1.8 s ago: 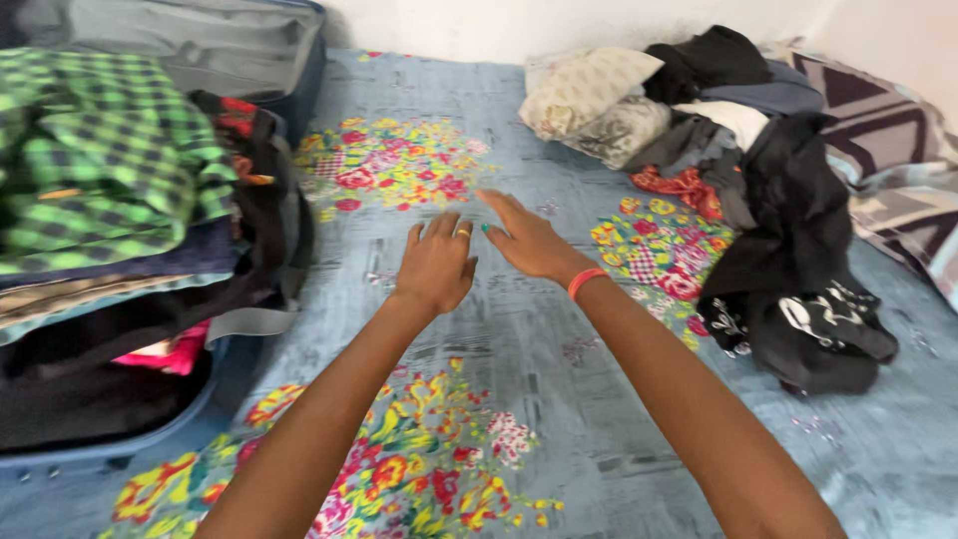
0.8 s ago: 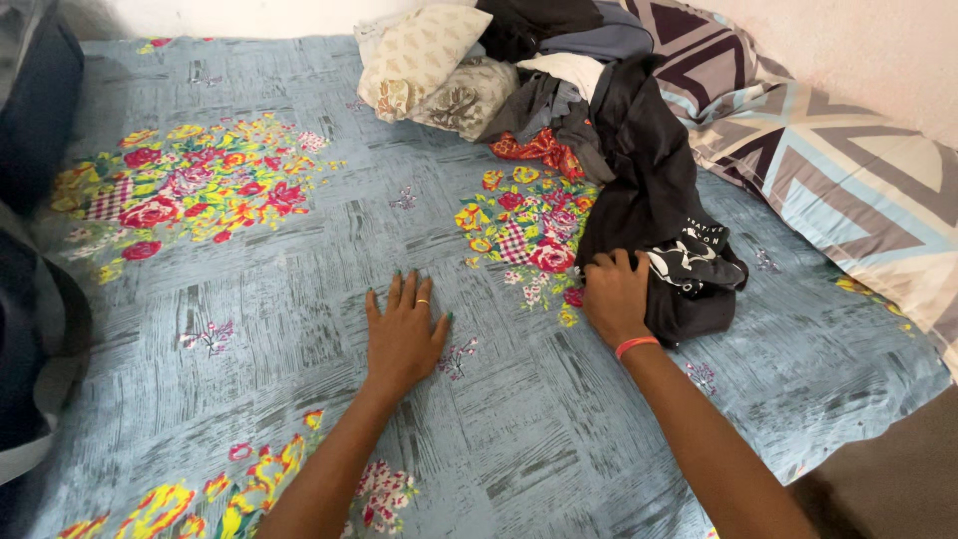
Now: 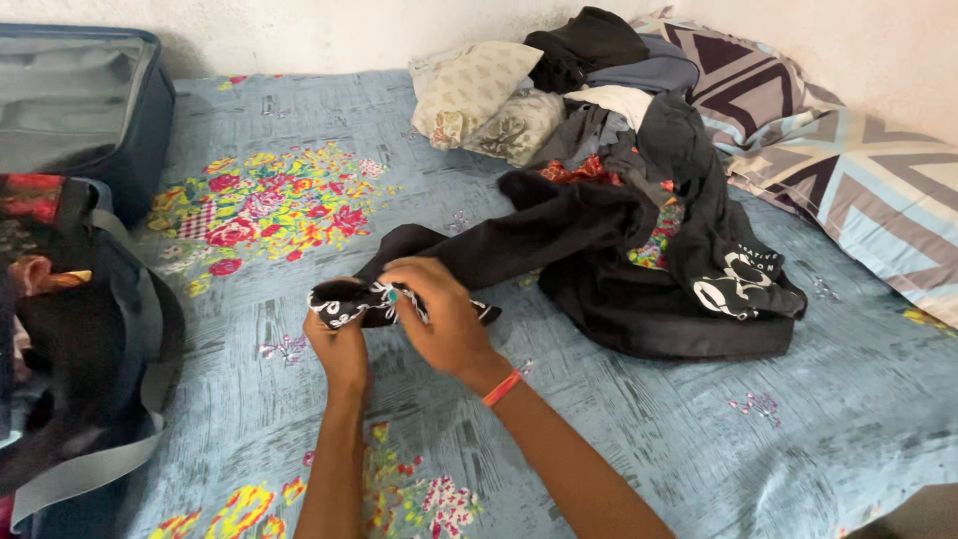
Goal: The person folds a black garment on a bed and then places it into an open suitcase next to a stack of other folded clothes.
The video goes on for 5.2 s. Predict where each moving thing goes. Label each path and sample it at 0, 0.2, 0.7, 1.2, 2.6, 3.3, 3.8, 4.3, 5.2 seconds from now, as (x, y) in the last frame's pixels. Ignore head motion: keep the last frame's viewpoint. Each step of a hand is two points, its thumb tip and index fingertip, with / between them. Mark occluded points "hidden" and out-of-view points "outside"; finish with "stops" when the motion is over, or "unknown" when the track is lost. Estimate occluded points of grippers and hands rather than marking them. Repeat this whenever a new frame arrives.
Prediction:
black pants with white floral embroidery: (561, 232) (533, 245) (522, 252) (494, 307) (441, 359) (468, 291) (475, 331) (466, 328) (437, 341)
left hand: (359, 305)/(353, 287) (287, 316)/(282, 305) (329, 316)/(265, 276) (402, 292)/(394, 274) (381, 283)/(378, 259) (558, 371)/(520, 333) (348, 277)/(357, 265) (354, 306)/(333, 258) (397, 262)/(373, 278)
right hand: (399, 299)/(387, 280) (496, 245)/(499, 223) (550, 270)/(552, 271) (406, 387)/(400, 379) (429, 334)/(433, 261) (598, 229)/(577, 218) (573, 249)/(569, 232) (583, 264)/(581, 249) (458, 275)/(460, 250)

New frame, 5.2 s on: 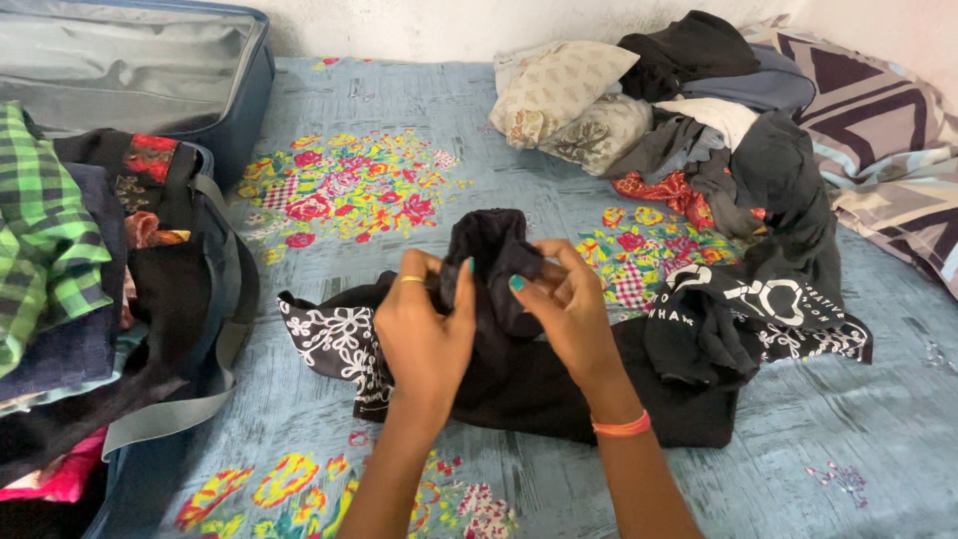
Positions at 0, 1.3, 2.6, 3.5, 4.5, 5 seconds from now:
black pants with white floral embroidery: (509, 359) (498, 343) (418, 329) (426, 280) (438, 246) (424, 282)
dark grey T-shirt with white print: (771, 269) (771, 269) (804, 287) (946, 389) stops
left hand: (465, 263)/(440, 276) (458, 235)/(422, 168) (343, 41)/outside outside (383, 87)/(315, 6) (268, 98)/(272, 35)
right hand: (520, 282)/(526, 257) (532, 286)/(561, 211) (663, 356)/(663, 335) (448, 375)/(432, 322) (463, 246)/(489, 181) (448, 335)/(458, 327)

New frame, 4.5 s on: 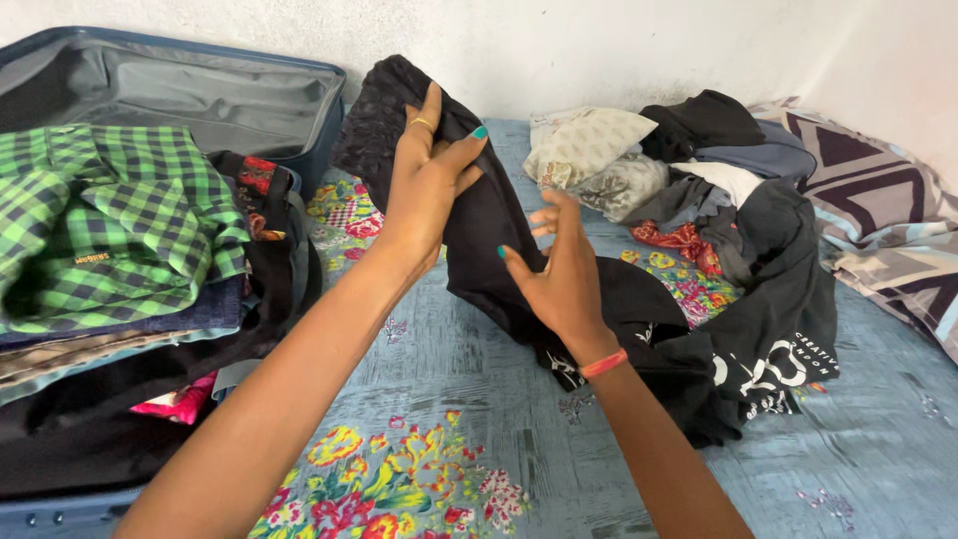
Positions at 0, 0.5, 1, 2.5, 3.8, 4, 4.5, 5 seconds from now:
black pants with white floral embroidery: (494, 247) (482, 272) (463, 274) (458, 257) (570, 277) (552, 246) (569, 118) (550, 139)
left hand: (475, 140)/(432, 87) (402, 141)/(411, 104) (425, 149)/(433, 115) (432, 67)/outside (478, 272)/(456, 211) (399, 195)/(416, 160) outside outside
right hand: (510, 250)/(533, 206) (491, 317)/(500, 312) (472, 303)/(480, 279) (501, 309)/(493, 288) (631, 181)/(626, 195) (666, 163)/(640, 158) outside outside

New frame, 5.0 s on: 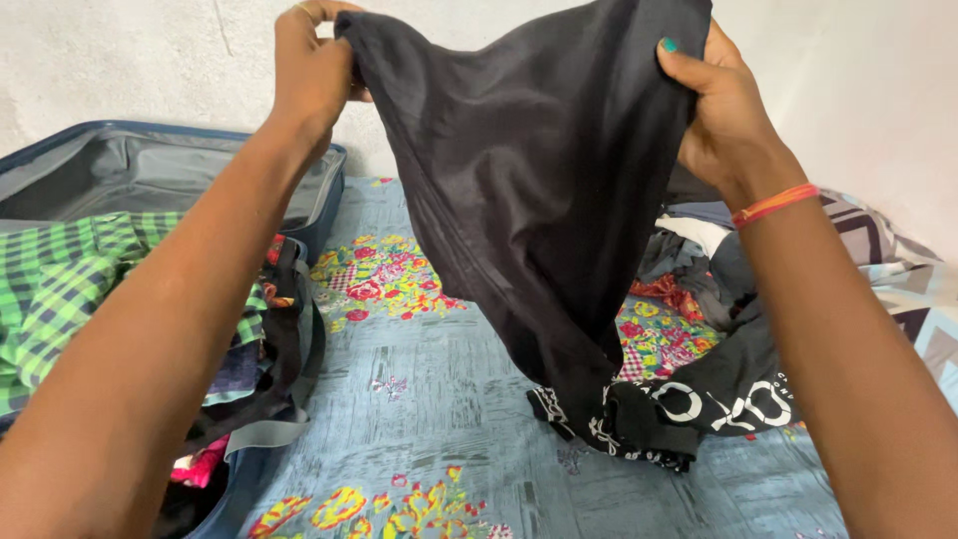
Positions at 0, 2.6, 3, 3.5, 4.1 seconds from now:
black pants with white floral embroidery: (531, 210) (507, 245) (457, 327) (466, 345) (469, 357)
left hand: (354, 44)/(362, 22) (382, 36)/(395, 43) (407, 295)/(394, 290) (445, 376)/(416, 362) (435, 401)/(467, 410)
right hand: (667, 40)/(647, 10) (597, 98)/(599, 90) (505, 308)/(507, 303) (530, 365)/(520, 372) (540, 410)/(545, 433)

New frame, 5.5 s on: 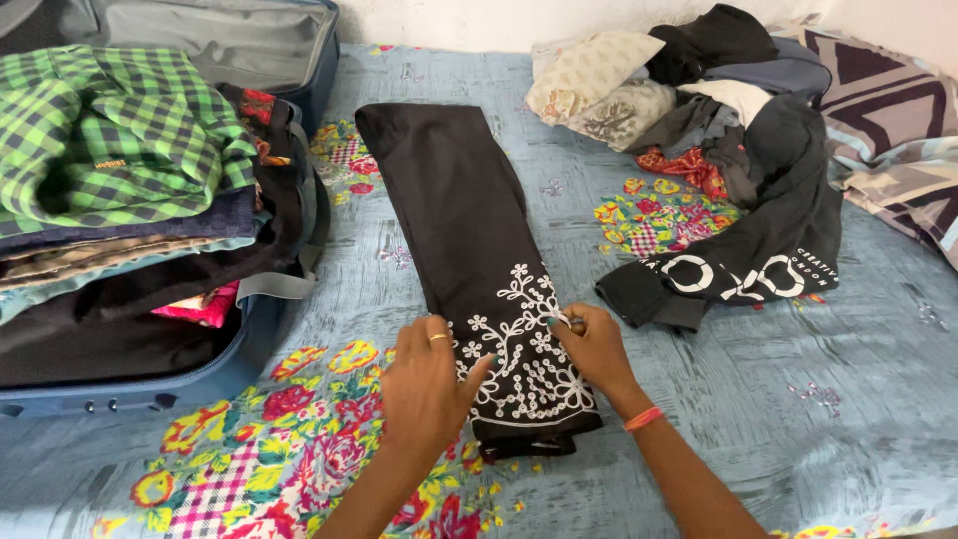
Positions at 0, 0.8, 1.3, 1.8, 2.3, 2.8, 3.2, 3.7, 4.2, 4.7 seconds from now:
black pants with white floral embroidery: (472, 262) (474, 271) (486, 264) (487, 272) (486, 266) (487, 267) (495, 270) (490, 277) (460, 265) (452, 199)
left hand: (497, 370)/(456, 348) (521, 386)/(522, 354) (557, 403)/(573, 382) (574, 476)/(563, 420) (555, 448)/(549, 417) (481, 422)/(526, 379) (511, 430)/(544, 401) (494, 372)/(526, 338) (371, 166)/(345, 175) (400, 137)/(400, 130)
right hand: (551, 325)/(550, 328) (569, 339)/(568, 345) (580, 347)/(567, 334) (568, 323)/(577, 300) (562, 326)/(568, 298) (564, 338)/(570, 301) (585, 362)/(570, 334) (573, 322)/(568, 315) (519, 182)/(519, 175) (484, 137)/(480, 126)

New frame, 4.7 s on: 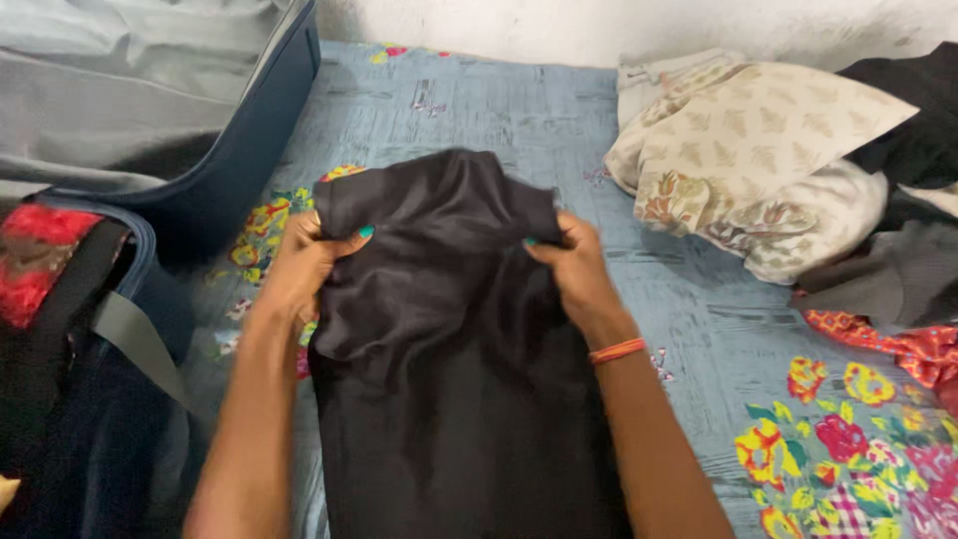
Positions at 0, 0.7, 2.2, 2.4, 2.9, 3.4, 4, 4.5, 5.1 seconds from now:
black pants with white floral embroidery: (457, 374) (471, 435) (468, 347) (474, 349) (463, 372) (459, 362) (462, 390) (484, 456) (493, 431)
left hand: (369, 243)/(371, 226) (382, 313)/(387, 328) (404, 156)/(390, 127) (418, 150)/(388, 108) (422, 229)/(450, 179) (440, 149)/(434, 102) (443, 241)/(421, 196) (304, 376)/(301, 353) (350, 314)/(315, 286)
right hand: (527, 249)/(521, 225) (510, 328)/(534, 322) (524, 242)/(525, 204) (520, 250)/(511, 221) (494, 302)/(484, 300) (517, 246)/(532, 208) (529, 273)/(540, 231) (590, 436)/(606, 426) (611, 431)/(620, 431)

